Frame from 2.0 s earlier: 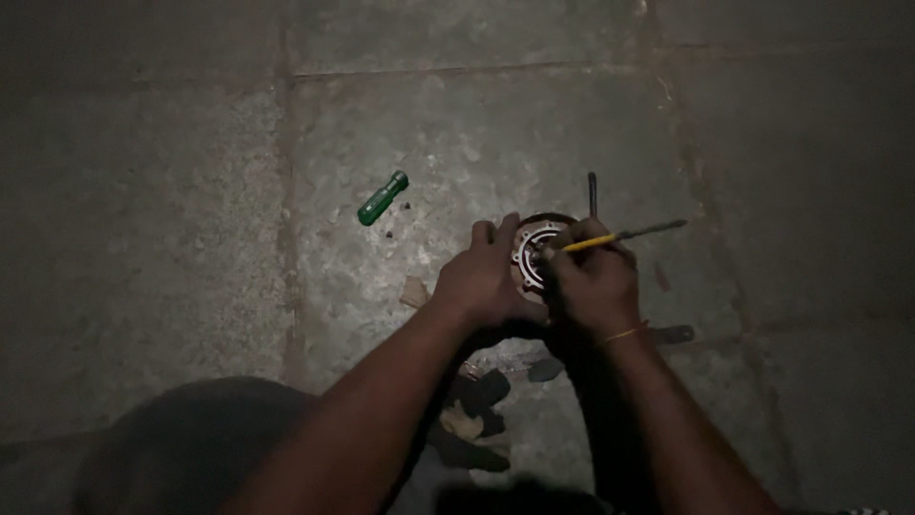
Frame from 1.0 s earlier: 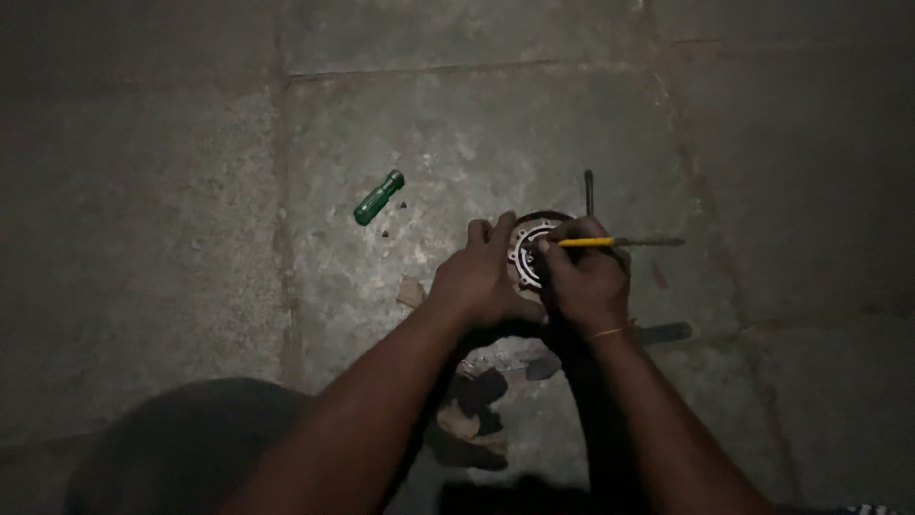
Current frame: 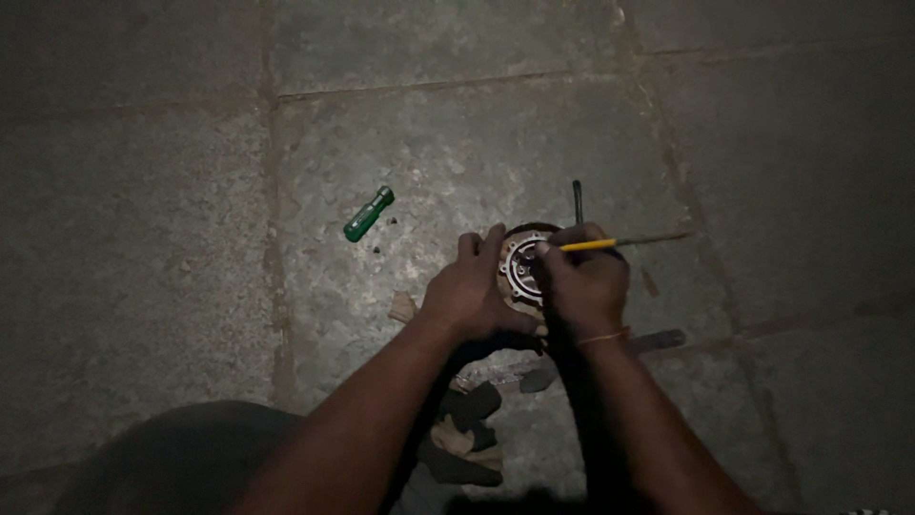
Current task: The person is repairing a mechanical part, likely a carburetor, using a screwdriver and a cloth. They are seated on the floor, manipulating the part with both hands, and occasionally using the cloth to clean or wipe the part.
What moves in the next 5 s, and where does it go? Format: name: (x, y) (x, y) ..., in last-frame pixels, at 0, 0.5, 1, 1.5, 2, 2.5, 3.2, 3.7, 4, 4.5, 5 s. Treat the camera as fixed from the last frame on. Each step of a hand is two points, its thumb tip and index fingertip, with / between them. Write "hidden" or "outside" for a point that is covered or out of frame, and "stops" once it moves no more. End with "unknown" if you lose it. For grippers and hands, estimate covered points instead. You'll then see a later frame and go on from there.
round metal carburetor-like housing: (538, 266) (539, 268) (525, 253) (515, 243) (515, 242) (517, 245) (516, 246) (515, 247) (515, 246) (521, 249) (524, 248)
thin yellow-handled screwdriver: (589, 245) (610, 245) (621, 240) (578, 240) (572, 241) (573, 240) (559, 246) (558, 249) (557, 248) (657, 258) (654, 254)
left hand: (539, 335)/(496, 223) (541, 337)/(499, 223) (519, 316)/(485, 212) (509, 306)/(472, 200) (512, 305)/(472, 199) (515, 306)/(478, 206) (512, 306)/(475, 206) (511, 306)/(472, 207) (509, 305)/(473, 205) (511, 309)/(478, 209) (515, 309)/(481, 208)
right hand: (542, 246)/(553, 243) (557, 242)/(568, 244) (558, 231)/(565, 234) (541, 232)/(540, 231) (535, 231)/(532, 228) (533, 229)/(533, 230) (525, 236)/(529, 237) (527, 237)/(527, 233) (529, 241)/(529, 238) (637, 261)/(643, 286) (584, 238)/(572, 216)

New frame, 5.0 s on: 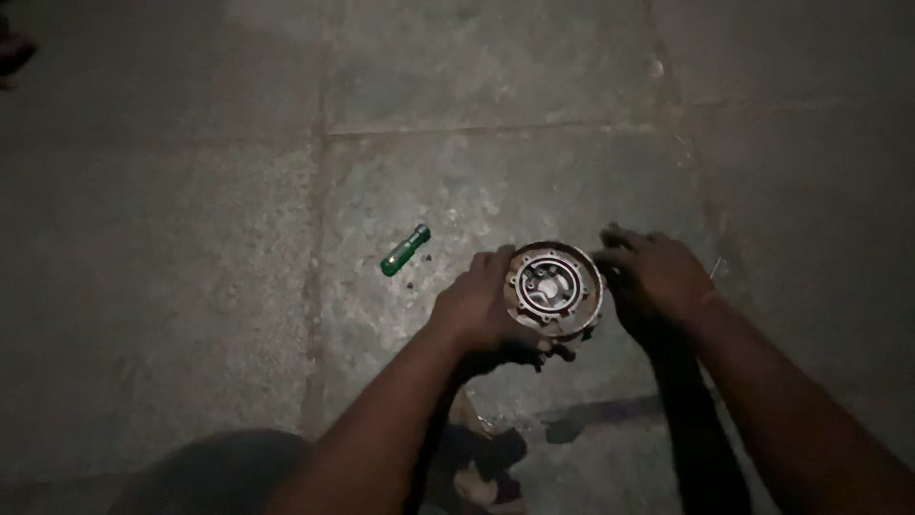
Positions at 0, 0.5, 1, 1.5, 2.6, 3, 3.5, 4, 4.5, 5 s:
short dark metal scraper blade: (608, 249) (582, 288) hidden hidden hidden hidden hidden hidden hidden hidden
right hand: (614, 281)/(602, 258) (587, 297)/(592, 279) (561, 307)/(564, 291) (552, 308)/(551, 289) (558, 288)/(559, 270) (554, 283)/(559, 267) (553, 277)/(560, 267) (553, 267)/(564, 270) (551, 271)/(564, 271) (547, 281)/(560, 283)

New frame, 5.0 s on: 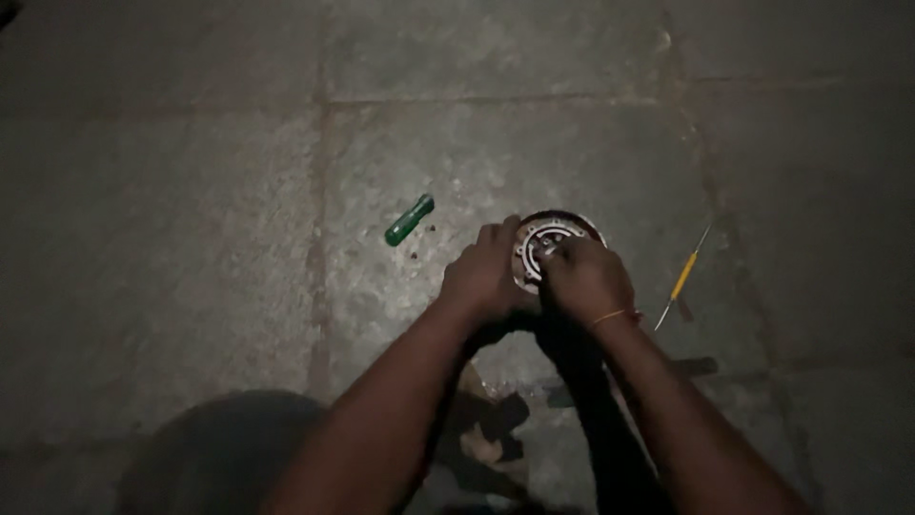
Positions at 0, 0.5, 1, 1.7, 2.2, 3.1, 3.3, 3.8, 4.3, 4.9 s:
right hand: (547, 255)/(560, 257) (560, 255)/(572, 244) (550, 249)/(562, 234) (548, 250)/(553, 235) (546, 257)/(556, 241) (561, 261)/(567, 247) (552, 246)/(557, 231) (550, 251)/(557, 237) (552, 256)/(561, 247) (566, 246)/(573, 235)

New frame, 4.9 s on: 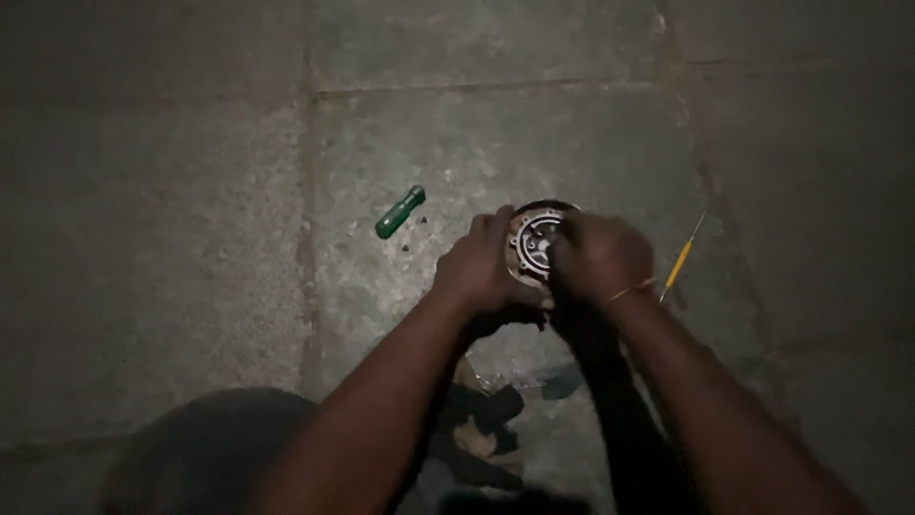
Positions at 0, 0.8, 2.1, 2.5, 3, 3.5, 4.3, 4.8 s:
round metal carburetor-like housing: (548, 246) (556, 248) (563, 265) stops
short dark metal scraper blade: hidden (618, 227) (598, 247) (573, 265) (583, 249) (583, 244) (599, 248) (582, 259)
left hand: (542, 303)/(507, 204) (547, 309)/(510, 207) (566, 334)/(519, 223) stops
right hand: (559, 236)/(566, 225) (634, 234)/(628, 223) (577, 248)/(580, 241) (561, 260)/(562, 241) (560, 257)/(566, 242) (571, 243)/(576, 235) (583, 254)/(579, 243) (564, 271)/(561, 250)

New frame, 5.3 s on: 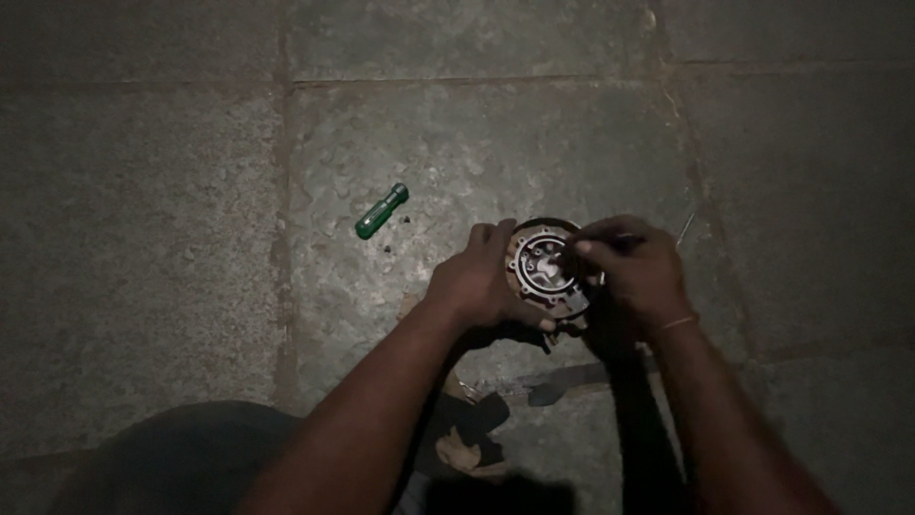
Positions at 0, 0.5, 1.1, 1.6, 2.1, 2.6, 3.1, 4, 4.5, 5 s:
short dark metal scraper blade: (605, 245) (611, 244) (614, 236) (618, 220) (647, 265) (611, 273) (615, 277) (621, 230) (596, 262) (577, 261)
right hand: (582, 249)/(583, 239) (582, 248)/(585, 237) (591, 230)/(592, 229) (592, 219)/(595, 220) (630, 273)/(645, 270) (615, 288)/(632, 278) (618, 304)/(641, 305) (633, 228)/(625, 219) (578, 260)/(583, 254) (562, 260)/(574, 250)

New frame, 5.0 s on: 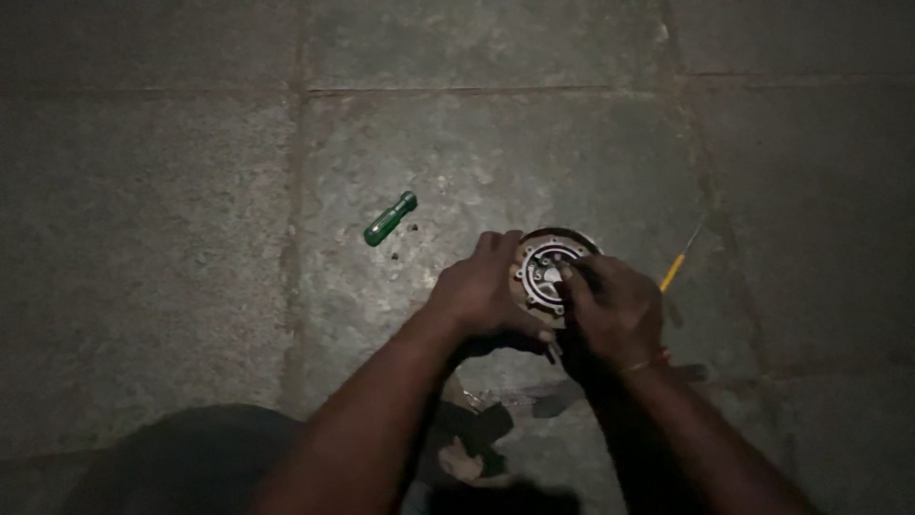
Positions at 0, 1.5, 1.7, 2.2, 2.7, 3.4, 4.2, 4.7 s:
round metal carburetor-like housing: (556, 275) (558, 275) (559, 276) (560, 274) (559, 274) (549, 275) (529, 274) (524, 273)
short dark metal scraper blade: (585, 272) (601, 279) (608, 273) (604, 275) (582, 280) (617, 261) (607, 259) (594, 266)
left hand: (544, 341)/(520, 236) (544, 338)/(523, 236) (546, 339)/(521, 237) (544, 336)/(523, 234) (546, 337)/(523, 231) (520, 331)/(513, 223) (528, 344)/(512, 215) (532, 346)/(522, 218)
right hand: (570, 270)/(583, 260) (583, 274)/(596, 270) (592, 267)/(597, 266) (576, 271)/(589, 268) (565, 273)/(579, 269) (606, 257)/(602, 265) (601, 251)/(597, 258) (586, 262)/(591, 261)

